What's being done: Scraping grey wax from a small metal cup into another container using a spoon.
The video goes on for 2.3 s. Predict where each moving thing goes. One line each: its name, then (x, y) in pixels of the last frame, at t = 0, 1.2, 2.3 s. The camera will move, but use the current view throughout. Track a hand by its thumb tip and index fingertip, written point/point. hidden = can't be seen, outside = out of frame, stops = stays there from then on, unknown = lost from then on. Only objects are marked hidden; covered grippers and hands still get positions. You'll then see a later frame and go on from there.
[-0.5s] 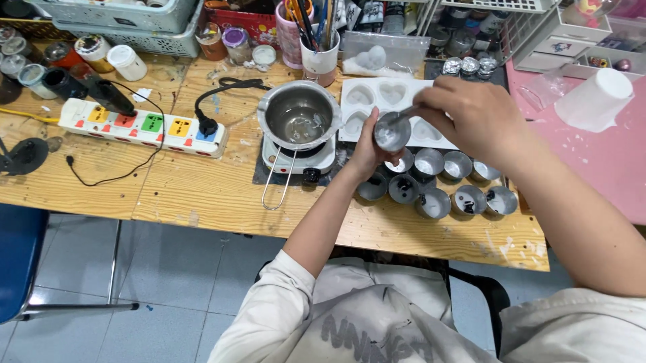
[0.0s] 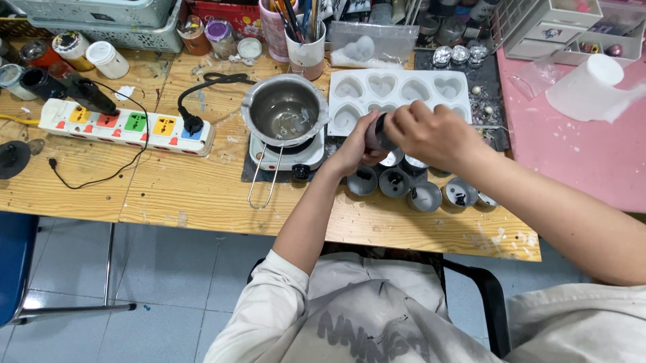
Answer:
small metal cup: (380, 133) (392, 137) hidden
left hand: (374, 111)/(375, 146) (383, 118)/(395, 126) (362, 116)/(376, 125)
right hand: (409, 125)/(400, 112) (397, 142)/(402, 151) (311, 117)/(314, 86)

